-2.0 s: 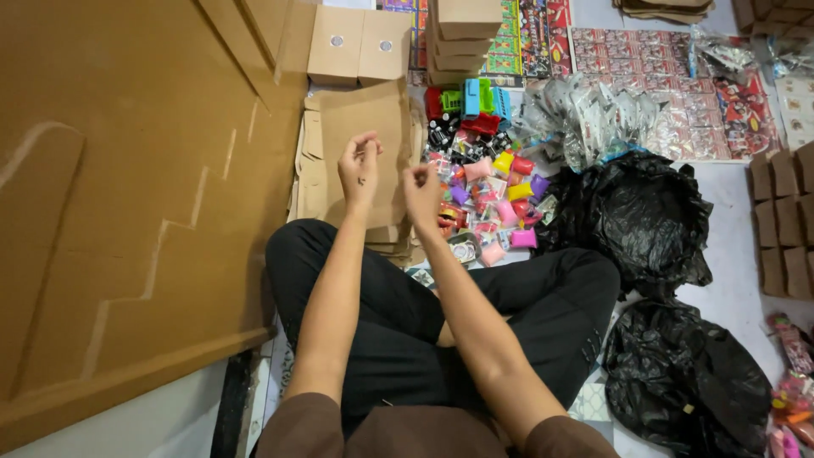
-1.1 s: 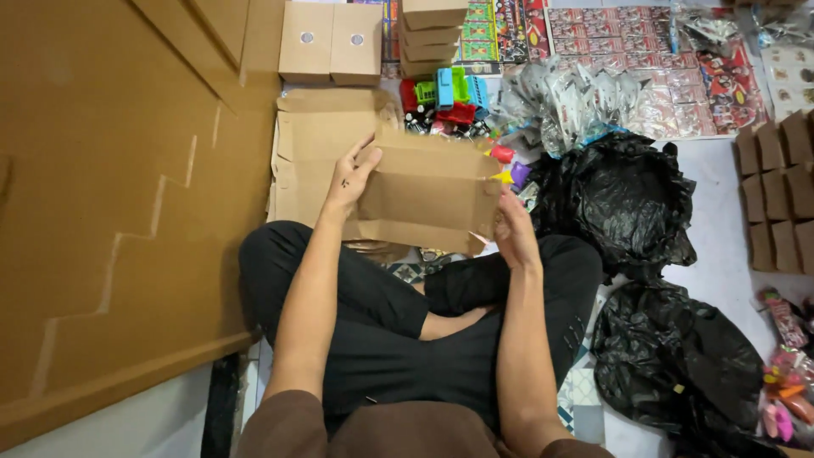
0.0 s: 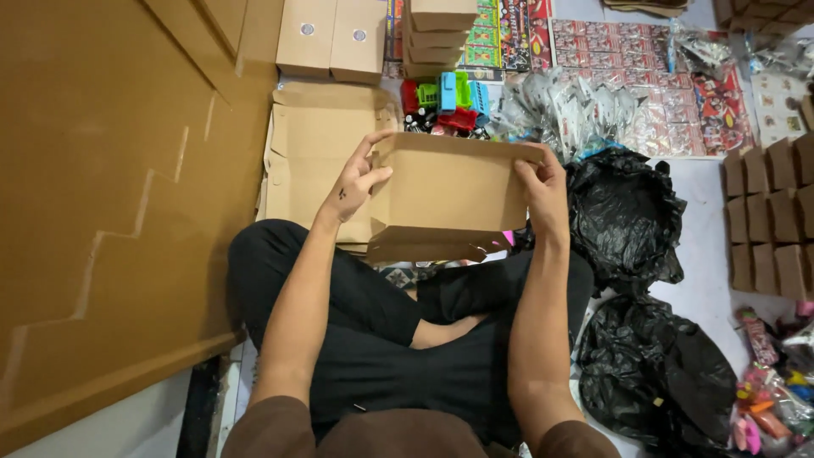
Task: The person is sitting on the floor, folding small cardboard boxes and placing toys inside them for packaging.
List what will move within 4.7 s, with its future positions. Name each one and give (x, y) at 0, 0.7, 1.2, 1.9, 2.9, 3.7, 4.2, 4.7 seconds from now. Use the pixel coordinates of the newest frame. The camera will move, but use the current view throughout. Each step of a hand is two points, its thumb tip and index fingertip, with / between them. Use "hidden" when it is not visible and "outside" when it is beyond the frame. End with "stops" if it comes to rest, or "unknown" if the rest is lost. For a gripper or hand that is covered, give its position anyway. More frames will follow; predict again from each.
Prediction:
brown cardboard box blank: (448, 197) (430, 209) (431, 209) (433, 210) (489, 206) (452, 156) (430, 172) (452, 164)
left hand: (390, 170)/(392, 130) (401, 165)/(393, 136) (443, 153)/(439, 149) (448, 167)/(443, 168) (473, 184)/(471, 190) (411, 160)/(380, 170) (394, 177)/(393, 174) (389, 184)/(401, 173)
right hand: (518, 161)/(518, 146) (486, 182)/(490, 174) (472, 155)/(467, 155) (476, 173)/(471, 172) (544, 181)/(544, 169) (552, 183)/(591, 177) (469, 212)/(464, 201) (451, 218)/(468, 203)

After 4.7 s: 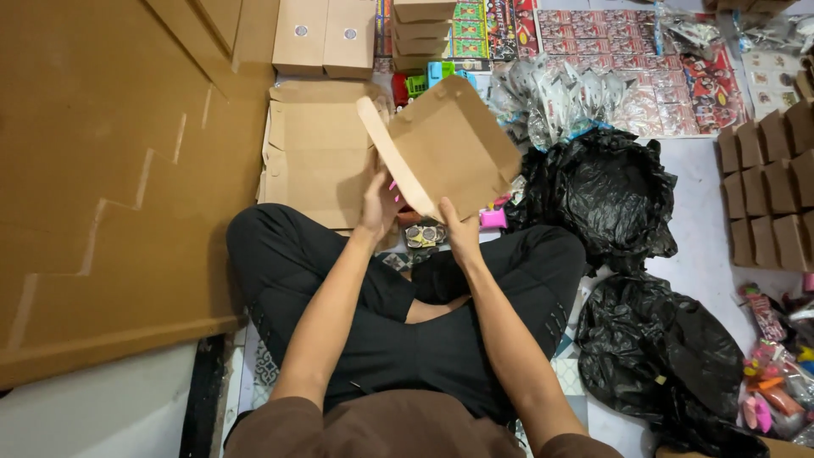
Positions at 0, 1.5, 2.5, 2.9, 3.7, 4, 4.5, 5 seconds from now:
brown cardboard box blank: (443, 150) (428, 150) (423, 157) (432, 157) (464, 165) (453, 193) (416, 181) (420, 166)
left hand: (383, 170)/(394, 161) (426, 195)/(414, 184) (401, 177)/(400, 181) (390, 170)/(392, 182) (418, 187)/(405, 170) (369, 165)/(403, 166) (408, 178)/(393, 175) (420, 188)/(411, 182)
right hand: (444, 203)/(460, 189) (444, 205)/(448, 197) (447, 204)/(453, 197) (462, 200)/(481, 188) (486, 191)/(485, 183) (477, 191)/(480, 193) (437, 209)/(444, 201) (436, 207)/(445, 194)

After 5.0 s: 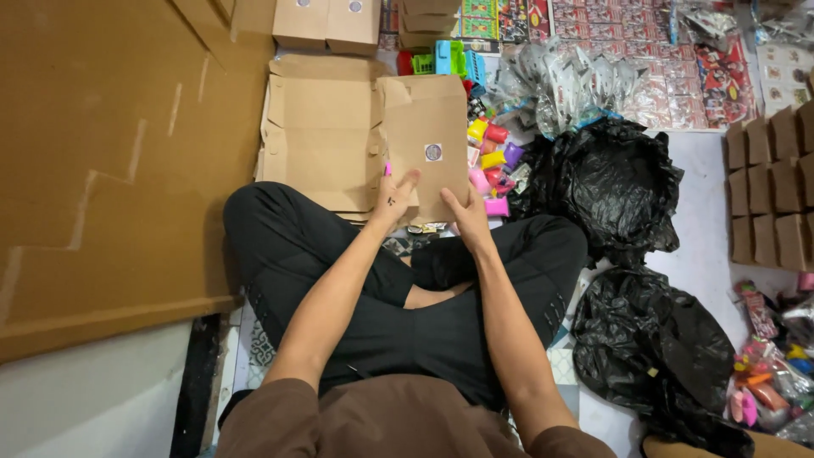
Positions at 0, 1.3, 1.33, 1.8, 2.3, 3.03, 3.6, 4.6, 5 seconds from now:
brown cardboard box blank: (424, 148) (493, 132) (491, 134) (436, 143) (436, 152) (448, 156) (463, 164) (437, 145) (423, 143)
left hand: (423, 171)/(414, 163) (427, 190)/(442, 167) (423, 184)/(437, 171) (401, 162)/(404, 153) (422, 167)/(420, 151) (406, 162)/(406, 155) (448, 193)/(432, 149) (426, 170)/(420, 151) (423, 167)/(404, 172)
right hand: (439, 191)/(449, 178) (482, 180)/(492, 174) (480, 180)/(490, 174) (444, 189)/(487, 156) (435, 190)/(463, 158) (489, 193)/(469, 181) (448, 196)/(467, 178) (449, 190)/(457, 169) (440, 190)/(460, 174)

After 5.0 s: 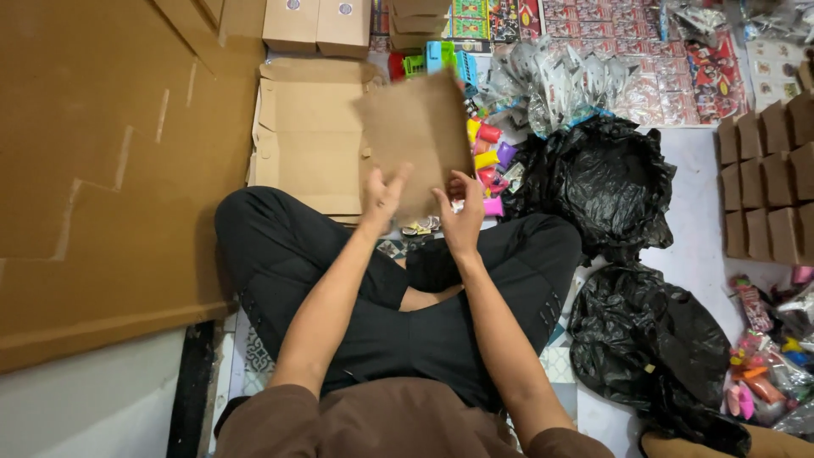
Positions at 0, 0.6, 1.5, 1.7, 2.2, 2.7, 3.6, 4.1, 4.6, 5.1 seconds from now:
brown cardboard box blank: (415, 142) (422, 121) (401, 126) (406, 129) (420, 132) (434, 141) (435, 207) stops
left hand: (415, 167)/(396, 172) (431, 192)/(431, 190) (380, 153)/(377, 158) (369, 141)/(369, 148) (365, 142)/(364, 154) (352, 137)/(358, 128) (402, 162)/(411, 149) (399, 142)/(408, 141) (405, 155)/(402, 146) (404, 152)/(405, 147)
right hand: (432, 189)/(452, 173) (442, 185)/(449, 179) (434, 183)/(438, 180) (443, 182)/(447, 180) (460, 177)/(463, 171) (481, 178)/(488, 171) (425, 175)/(427, 142) (435, 159)/(427, 142) (409, 159)/(405, 145) (413, 151)/(406, 148)

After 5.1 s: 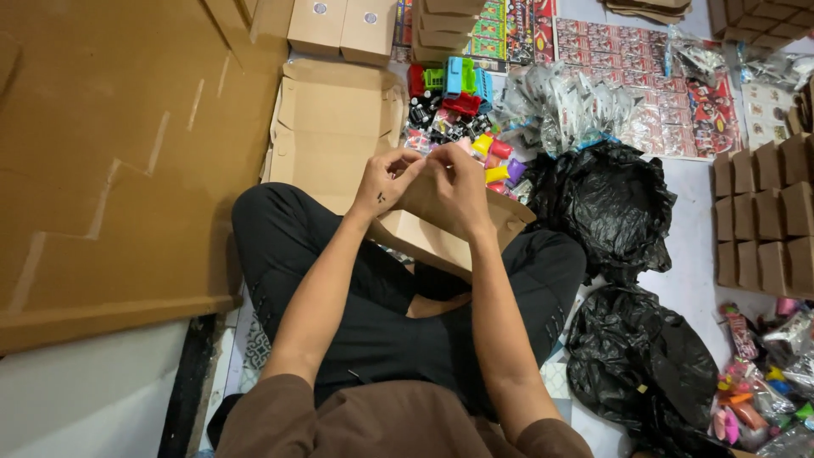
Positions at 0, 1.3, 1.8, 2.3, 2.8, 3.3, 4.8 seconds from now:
brown cardboard box blank: (445, 219) (450, 224) (456, 221) (453, 221) (451, 223) (478, 187) (473, 224)
left hand: (425, 165)/(425, 161) (431, 183)/(437, 167) (433, 194)/(435, 185) (427, 187)/(431, 174) (418, 173)/(423, 177) (385, 144)/(418, 124) (477, 186)/(480, 183)
right hand: (435, 165)/(428, 161) (443, 166)/(443, 165) (459, 158)/(459, 154) (479, 150)/(484, 129) (439, 175)/(450, 173) (506, 159)/(496, 138) (482, 184)/(483, 179)

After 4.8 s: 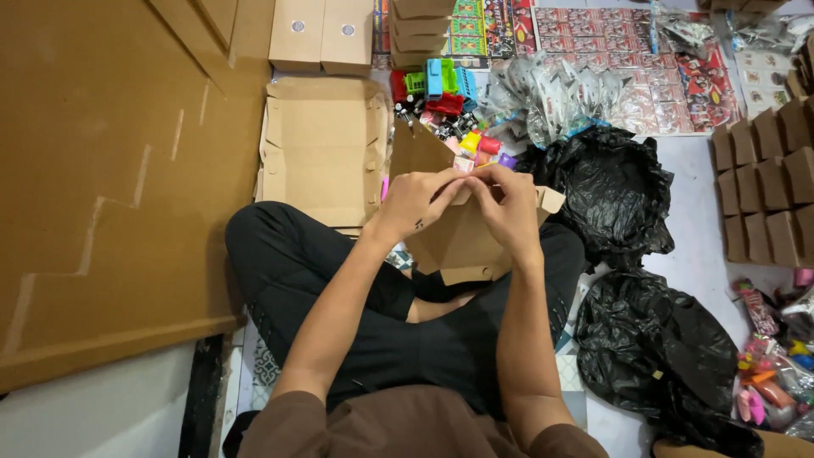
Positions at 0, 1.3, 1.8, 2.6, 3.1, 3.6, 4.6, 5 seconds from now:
brown cardboard box blank: (460, 223) (448, 212) (444, 224) (446, 234) (444, 234) (446, 228) (467, 209) (472, 208)
left hand: (460, 185)/(464, 181) (406, 142)/(379, 104) (383, 145)/(388, 144) (427, 182)/(412, 130) (426, 180)/(423, 159) (404, 169)/(398, 152) (384, 162)/(389, 130) (398, 154)/(402, 148)
right hand: (466, 182)/(466, 177) (488, 184)/(480, 166) (472, 189)/(459, 183) (449, 184)/(453, 184) (441, 184)/(443, 184) (445, 176)/(446, 178) (411, 157)/(409, 146) (408, 159)/(402, 151)

